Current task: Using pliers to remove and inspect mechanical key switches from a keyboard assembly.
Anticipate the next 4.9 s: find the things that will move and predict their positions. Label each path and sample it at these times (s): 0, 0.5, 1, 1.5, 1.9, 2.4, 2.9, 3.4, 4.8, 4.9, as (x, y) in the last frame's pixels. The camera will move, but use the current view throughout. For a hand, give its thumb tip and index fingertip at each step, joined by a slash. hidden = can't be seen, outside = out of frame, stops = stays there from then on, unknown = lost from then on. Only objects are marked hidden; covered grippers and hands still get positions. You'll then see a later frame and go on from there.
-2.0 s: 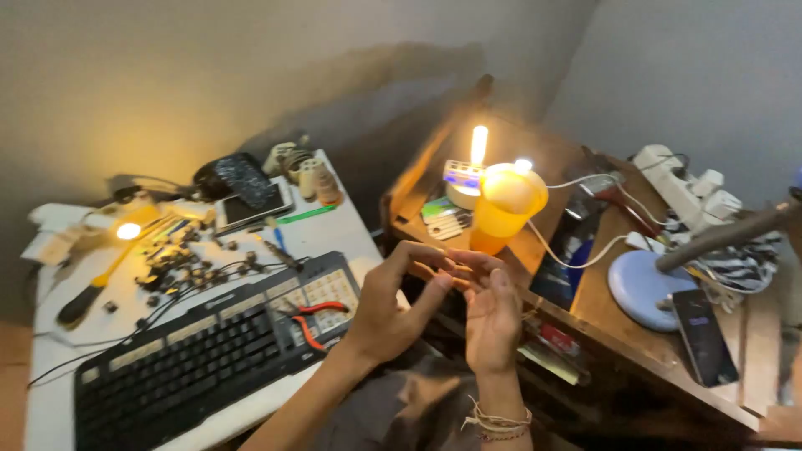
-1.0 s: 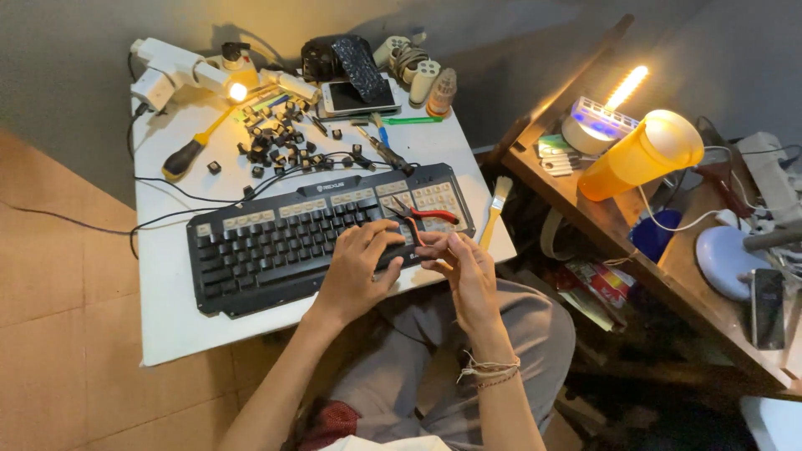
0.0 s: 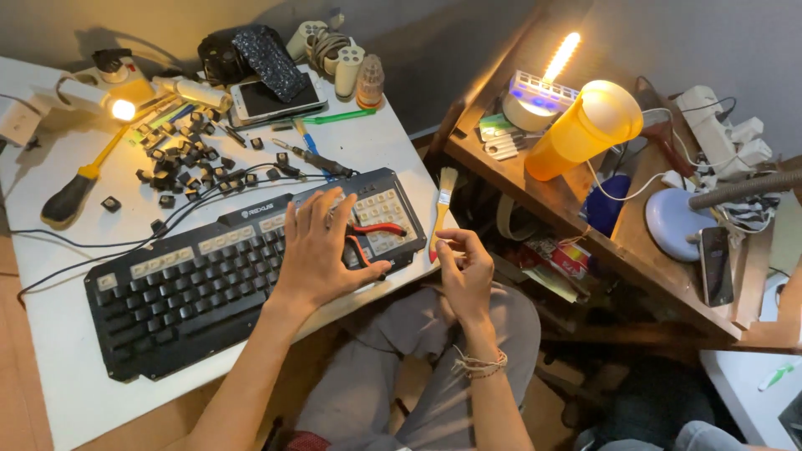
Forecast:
red and black pliers: (358, 233) (358, 233) (358, 233) (358, 233) (358, 233) (358, 233) (358, 233) (358, 233) (398, 252) (391, 278)
tall yellow plastic cup: (584, 130) (592, 129) (608, 140) (608, 143) (615, 146) (612, 147) (610, 150) (604, 154) stops
white USB hub with LED stick light: (543, 94) (543, 94) (543, 94) (562, 102) (558, 112) stops
left hand: (388, 271)/(354, 198) (506, 166)/(517, 129) (570, 125)/(578, 78) (571, 127)/(568, 89) (556, 132)/(564, 95) (550, 128)/(569, 102) (554, 129)/(572, 96) (554, 170)/(559, 149) (340, 268)/(333, 248) (340, 269)/(332, 252)
right hand: (439, 243)/(438, 233) (538, 155)/(611, 150) (559, 155)/(610, 148) (565, 160)/(611, 150) (568, 163)/(616, 152) (566, 169)/(617, 152) (565, 167)/(622, 152) (578, 195)/(610, 192) (396, 271)/(395, 252) (387, 300)/(392, 278)

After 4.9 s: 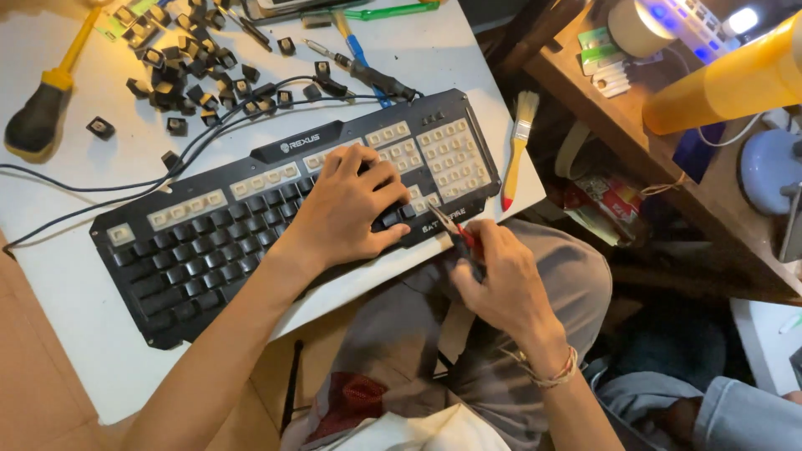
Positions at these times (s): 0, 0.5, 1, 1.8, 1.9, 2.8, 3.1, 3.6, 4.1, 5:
red and black pliers: (459, 236) (441, 242) (440, 249) (380, 174) (396, 185) (416, 261) (414, 257) (406, 210) (417, 243) (400, 207)
long black keycap: hidden hidden hidden (368, 216) (368, 216) (368, 216) (368, 216) (368, 216) (356, 190) (337, 145)
left hand: (404, 226)/(396, 206) (411, 218)/(393, 205) (411, 215)/(395, 204) (315, 120)/(288, 73) (350, 156)/(352, 128) (385, 230)/(384, 215) (382, 232)/(380, 224) (341, 154)/(323, 114) (379, 233)/(381, 205) (341, 158)/(337, 148)
right hand: (461, 265)/(466, 238) (441, 257)/(451, 239) (435, 257)/(444, 246) (365, 192)/(381, 173) (383, 205)/(400, 186) (409, 271)/(417, 259) (408, 266)/(418, 256) (399, 227)/(410, 213) (416, 263)/(433, 251) (390, 229)/(404, 216)

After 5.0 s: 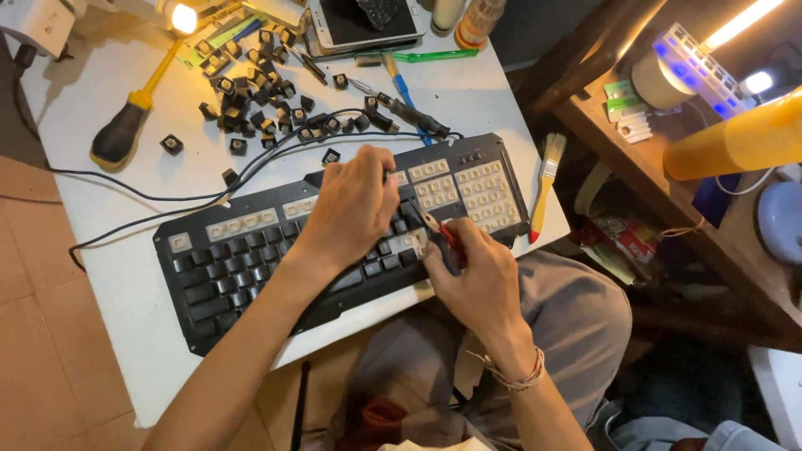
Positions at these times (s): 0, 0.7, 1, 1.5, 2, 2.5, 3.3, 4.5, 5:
red and black pliers: (437, 232) (446, 254) (441, 258) (435, 253) (429, 208) (429, 218) (448, 223) (438, 202) (449, 201)
long black keycap: (386, 172) (365, 139) stops
left hand: (390, 184)/(388, 175) (413, 235)/(419, 215) (413, 224)/(412, 215) (415, 223)/(410, 213) (379, 170)/(388, 144) (393, 195)/(409, 188) (391, 189)/(412, 191) (379, 188)/(393, 207) (370, 190)/(397, 202)
right hand: (429, 252)/(443, 240) (446, 272)/(459, 263) (433, 277)/(447, 266) (427, 262)/(439, 259) (420, 222)/(439, 218) (431, 236)/(451, 234) (443, 247)/(459, 237) (421, 216)/(447, 205) (432, 220)/(449, 207)

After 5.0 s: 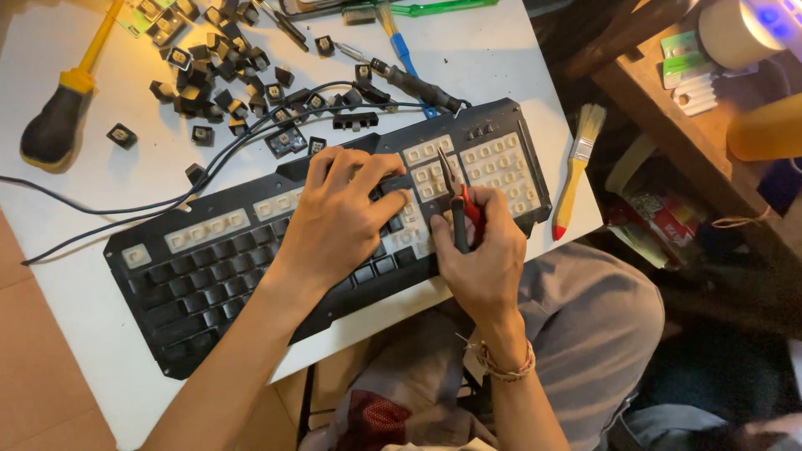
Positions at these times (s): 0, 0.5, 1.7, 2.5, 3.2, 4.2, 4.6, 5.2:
red and black pliers: (459, 198) (464, 196) (444, 196) (447, 198) (453, 200) (434, 208) stops
long black keycap: (356, 120) (356, 120) (356, 120) (356, 120) (379, 135) (424, 226) (427, 231) (435, 234)
left hand: (361, 189)/(394, 203) (357, 188)/(391, 200) (267, 157)/(257, 138) (336, 122)/(338, 117) (356, 121)/(368, 116) (408, 227)/(423, 176) (408, 235)/(422, 177) (368, 151)/(371, 125)
right hand: (438, 220)/(459, 206) (441, 218)/(461, 205) (406, 225)/(457, 204) (405, 223)/(459, 209) (438, 213)/(468, 205) (433, 240)/(461, 211) (437, 251)/(476, 213) (448, 236)/(460, 221)

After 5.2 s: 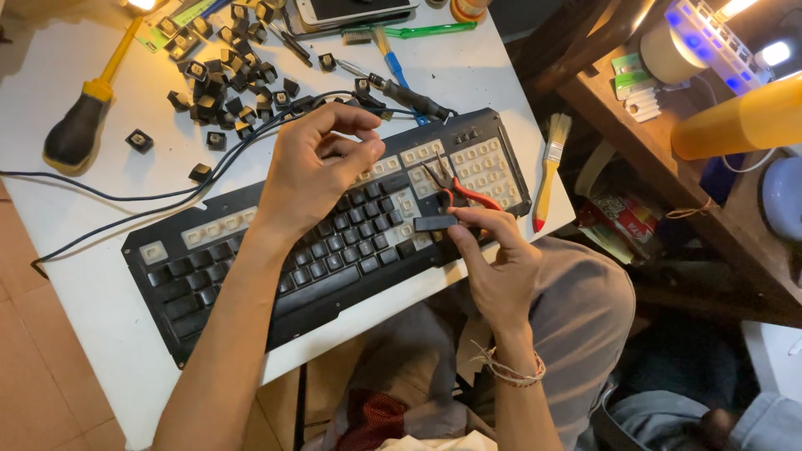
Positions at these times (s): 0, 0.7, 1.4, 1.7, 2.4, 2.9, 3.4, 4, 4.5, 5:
red and black pliers: (454, 190) (454, 190) (454, 190) (454, 190) (454, 190) (454, 190) (447, 195) (436, 233) (441, 225) (451, 234)
long black keycap: (435, 223) (430, 211) (383, 136) (384, 140) (400, 155) (400, 154) (401, 156) stops
left hand: (378, 148)/(379, 126) (417, 221)/(431, 204) (371, 152)/(376, 132) (375, 154)/(380, 136) (380, 164)/(387, 148) (381, 165)/(387, 148) (381, 167)/(389, 151) stops
right hand: (447, 224)/(458, 209) (447, 206)/(443, 208) (412, 220)/(416, 216) (410, 216)/(415, 215) (409, 216)/(417, 192) (409, 219)/(409, 198) (434, 231)/(463, 193) (449, 253)/(454, 231) (450, 237)/(456, 234) (461, 245)/(464, 244)

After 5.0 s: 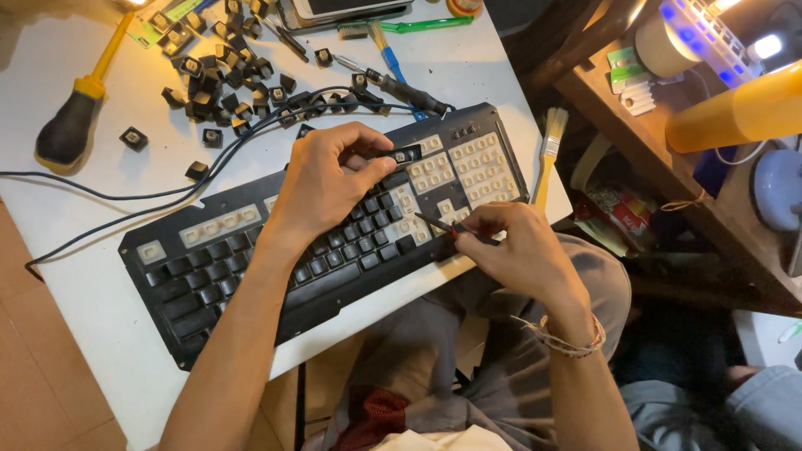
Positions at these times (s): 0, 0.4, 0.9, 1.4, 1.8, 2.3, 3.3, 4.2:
red and black pliers: (451, 229) (439, 231) (437, 239) (438, 237) (438, 235) (438, 234) (433, 239) (439, 225)
long black keycap: (400, 155) (401, 155) (401, 156) (401, 156) (400, 154) (388, 153) (351, 121) (351, 121)
left hand: (383, 165)/(389, 149) (383, 163)/(389, 148) (385, 164)/(390, 148) (386, 164)/(391, 148) (384, 164)/(389, 148) (381, 159)/(389, 147) (397, 209)/(407, 203) (407, 187)/(402, 189)
right hand: (459, 240)/(462, 239) (454, 236)/(451, 244) (436, 252)/(450, 251) (434, 247)/(447, 251) (434, 241)/(446, 249) (434, 240)/(445, 249) (426, 245)/(442, 247) (434, 238)/(444, 235)

